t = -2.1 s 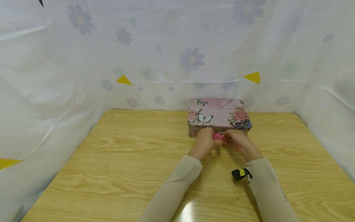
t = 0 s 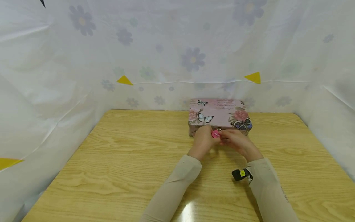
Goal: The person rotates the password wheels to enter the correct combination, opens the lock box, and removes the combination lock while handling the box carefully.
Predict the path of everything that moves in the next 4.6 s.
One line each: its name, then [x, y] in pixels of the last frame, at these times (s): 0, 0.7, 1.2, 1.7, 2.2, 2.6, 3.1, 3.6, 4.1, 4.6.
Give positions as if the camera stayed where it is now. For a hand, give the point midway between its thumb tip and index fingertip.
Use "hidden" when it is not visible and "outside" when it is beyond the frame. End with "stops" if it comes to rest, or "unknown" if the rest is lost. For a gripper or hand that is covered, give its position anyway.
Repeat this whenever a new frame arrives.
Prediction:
small pink combination padlock: [216, 134] [214, 133] [212, 132] [209, 130] [202, 128] [193, 127] [186, 128] [180, 132] [179, 137] [178, 140]
left hand: [217, 138] [216, 134] [213, 135] [209, 133] [202, 130] [192, 129] [185, 130] [180, 135] [178, 137] [178, 139]
right hand: [219, 134] [217, 135] [215, 134] [213, 131] [207, 128] [198, 127] [191, 130] [184, 134] [181, 139] [180, 141]

